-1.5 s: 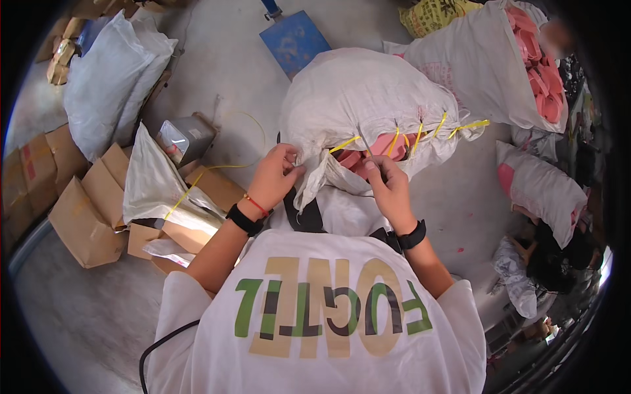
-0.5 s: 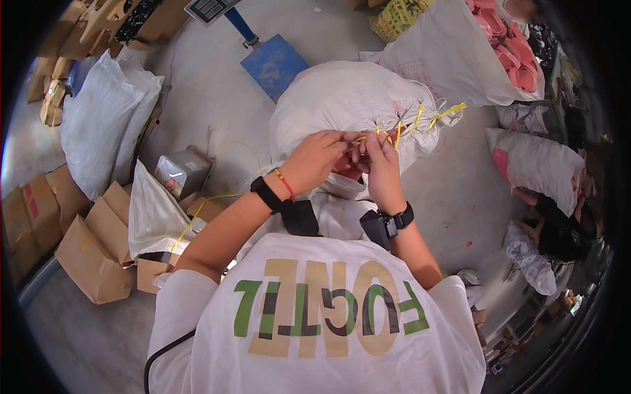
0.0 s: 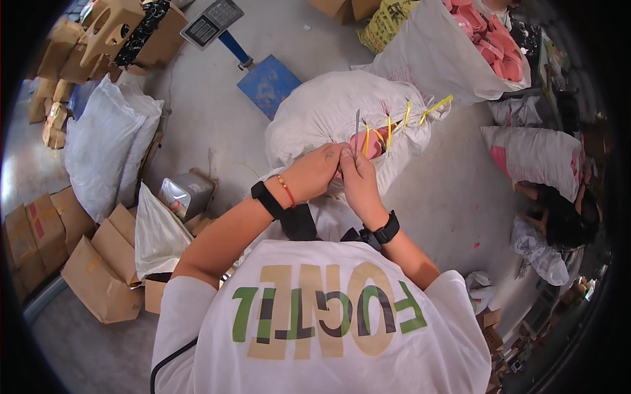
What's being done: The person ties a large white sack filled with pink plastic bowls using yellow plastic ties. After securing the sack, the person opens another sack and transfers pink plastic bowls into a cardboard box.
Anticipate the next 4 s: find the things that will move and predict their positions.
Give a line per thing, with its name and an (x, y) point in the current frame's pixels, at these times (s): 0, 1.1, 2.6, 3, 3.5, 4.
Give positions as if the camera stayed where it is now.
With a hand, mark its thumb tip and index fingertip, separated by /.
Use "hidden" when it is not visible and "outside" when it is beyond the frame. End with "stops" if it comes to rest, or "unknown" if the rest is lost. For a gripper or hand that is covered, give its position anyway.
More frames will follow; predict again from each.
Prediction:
large white woven sack: (340, 116) (354, 119) (368, 114) stops
long metal sack needle: (357, 133) (376, 134) (389, 121) (383, 120) (382, 131) (394, 145)
left hand: (329, 167)/(345, 149) (324, 135)/(327, 139) (341, 132)/(339, 135) (342, 131)/(341, 136) (340, 124)/(340, 133) (342, 126)/(341, 133)
right hand: (343, 150)/(334, 158) (363, 140)/(352, 142) (388, 137)/(388, 133) (377, 134)/(378, 136) (366, 141)/(360, 144) (389, 143)/(382, 139)

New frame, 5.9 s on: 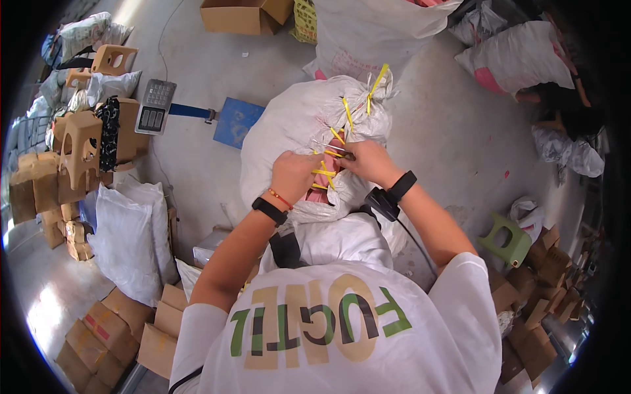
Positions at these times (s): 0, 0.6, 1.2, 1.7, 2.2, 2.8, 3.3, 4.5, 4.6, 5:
yellow plastic tie: (335, 140) (337, 145) (330, 148) (331, 149) (342, 144) (333, 135) (342, 145) (325, 160) stops
long metal sack needle: (336, 149) (337, 161) (333, 116) (327, 123) (337, 137) (326, 140) (336, 155) (336, 148) (337, 148) (321, 158)
left hand: (315, 169)/(322, 158) (313, 178)/(324, 169) (319, 182)/(314, 178) (322, 174)/(321, 165) (323, 177)/(319, 172) (321, 175)/(319, 169) (330, 188)/(327, 184) (300, 191)/(305, 180) (271, 184)/(281, 180) (289, 167)/(282, 175)
right hand: (341, 162)/(342, 155) (336, 166)/(341, 170) (335, 133)/(340, 134) (334, 135)/(337, 138) (348, 151)/(342, 149) (332, 150)/(334, 152) (337, 162)/(344, 165) (324, 148)/(317, 156) (327, 153)/(322, 161) (325, 170)/(322, 171)

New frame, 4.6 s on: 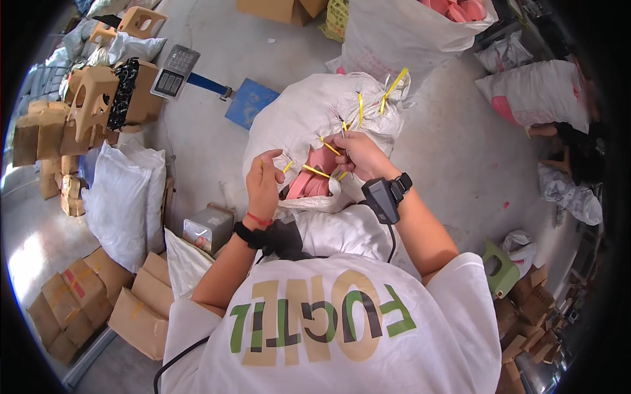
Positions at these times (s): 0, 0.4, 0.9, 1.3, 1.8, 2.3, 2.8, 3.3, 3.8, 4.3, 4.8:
large white woven sack: (322, 128) (321, 130) (325, 131) (329, 134) (321, 143) (299, 143) (292, 146) (297, 145) (308, 137) (297, 140) (283, 141)
yellow plastic tie: (331, 147) (330, 143) (328, 146) (330, 146) (332, 144) (319, 157) (323, 148) (324, 157) (327, 153) (325, 152) (302, 161)
long metal sack needle: (344, 137) (327, 144) (336, 163) (367, 157) (344, 185) (318, 216) (338, 156) (346, 180) (310, 188) (302, 188) (315, 195)
left hand: (273, 160)/(284, 159) (294, 148)/(285, 155) (284, 162)/(273, 161) (284, 185)/(285, 196) (303, 218)/(304, 215) (303, 223)/(310, 226) (260, 229)/(259, 231) (291, 205)/(289, 190) (287, 181)/(285, 176) (270, 196)/(269, 184) (267, 184)/(284, 189)
right hand: (334, 140)/(327, 147) (329, 156)/(326, 158) (330, 168)/(323, 169) (355, 160)/(347, 150) (302, 210)/(298, 206) (317, 202)/(310, 197) (323, 177)/(316, 181) (326, 186)/(316, 190) (299, 197)/(293, 203) (295, 199)/(289, 207) (299, 201)/(289, 192)

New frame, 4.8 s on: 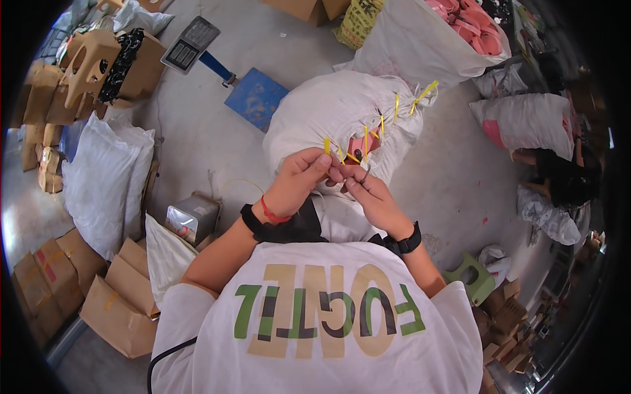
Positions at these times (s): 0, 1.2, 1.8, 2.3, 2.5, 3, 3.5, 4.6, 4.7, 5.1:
long metal sack needle: (363, 177) (395, 177) (389, 174) (382, 145) (347, 178) (356, 191) (366, 195) (337, 186) (333, 184) (322, 179)
left hand: (325, 157)/(339, 165) (338, 186)/(347, 186) (333, 169)/(343, 165) (334, 176)/(328, 165) (323, 189)/(319, 179) (320, 179)/(315, 177) (318, 178)/(311, 176) (299, 177)/(298, 169) (302, 178)/(301, 170) (295, 157)/(296, 159)
right hand: (347, 182)/(334, 172) (385, 174)/(366, 167) (365, 171)/(353, 167) (380, 168)/(372, 171) (369, 194)/(368, 189) (375, 203)/(372, 197) (380, 203)/(381, 200) (340, 196)/(343, 189) (336, 193)/(339, 185) (332, 192)/(335, 185)

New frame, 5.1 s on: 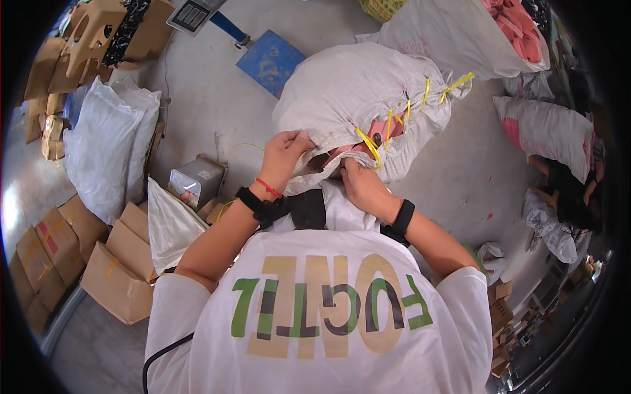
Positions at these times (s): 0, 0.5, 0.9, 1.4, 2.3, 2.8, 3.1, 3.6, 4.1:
large white woven sack: (359, 105) (359, 104) (362, 101) (363, 101) (344, 102) (354, 103) (362, 110) (366, 111) (355, 109)
long metal sack needle: (333, 160) (301, 134) (298, 118) (277, 77) (363, 112) (359, 136) (430, 158) (477, 316) (392, 277)
left hand: (306, 134)/(306, 135) (296, 124)/(296, 126) (290, 106)/(291, 109) (265, 62)/(269, 66) (315, 168)/(316, 159) (329, 196)/(338, 190) (339, 181)/(343, 177) (320, 164)/(327, 165) (319, 169)/(324, 162)
right hand: (343, 176)/(347, 168) (359, 180)/(350, 171) (360, 124)/(349, 112) (284, 90)/(293, 94) (352, 119)/(340, 118) (359, 157)/(346, 157) (429, 168)/(416, 169) (490, 353)/(485, 362) (328, 164)/(321, 154)

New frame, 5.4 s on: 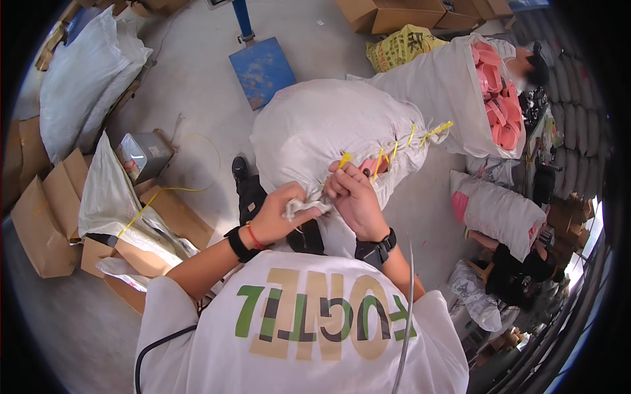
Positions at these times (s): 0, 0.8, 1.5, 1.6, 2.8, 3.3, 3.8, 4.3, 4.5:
large white woven sack: (335, 136) (322, 104) (333, 94) (333, 94) (325, 101) (311, 92) (310, 89) (309, 96) (310, 99)
yellow plastic tie: (379, 163) (342, 107) (332, 105) (331, 103) (343, 101) (337, 93) (336, 92) (337, 96) (341, 100)
left hand: (314, 208)/(302, 207) (246, 110)/(237, 132) (298, 121)/(273, 136) (299, 132)/(274, 145) (253, 179)/(268, 174) (271, 179)/(256, 178) (246, 179)/(257, 146) (260, 152)/(263, 145) (256, 146)/(263, 147)
right hand: (340, 171)/(331, 169) (289, 145)/(279, 143) (211, 137)/(212, 126) (211, 133)/(213, 120) (230, 136)/(229, 133) (247, 111)/(251, 119) (262, 117)/(259, 117) (255, 132)/(263, 119) (272, 160)/(283, 147)

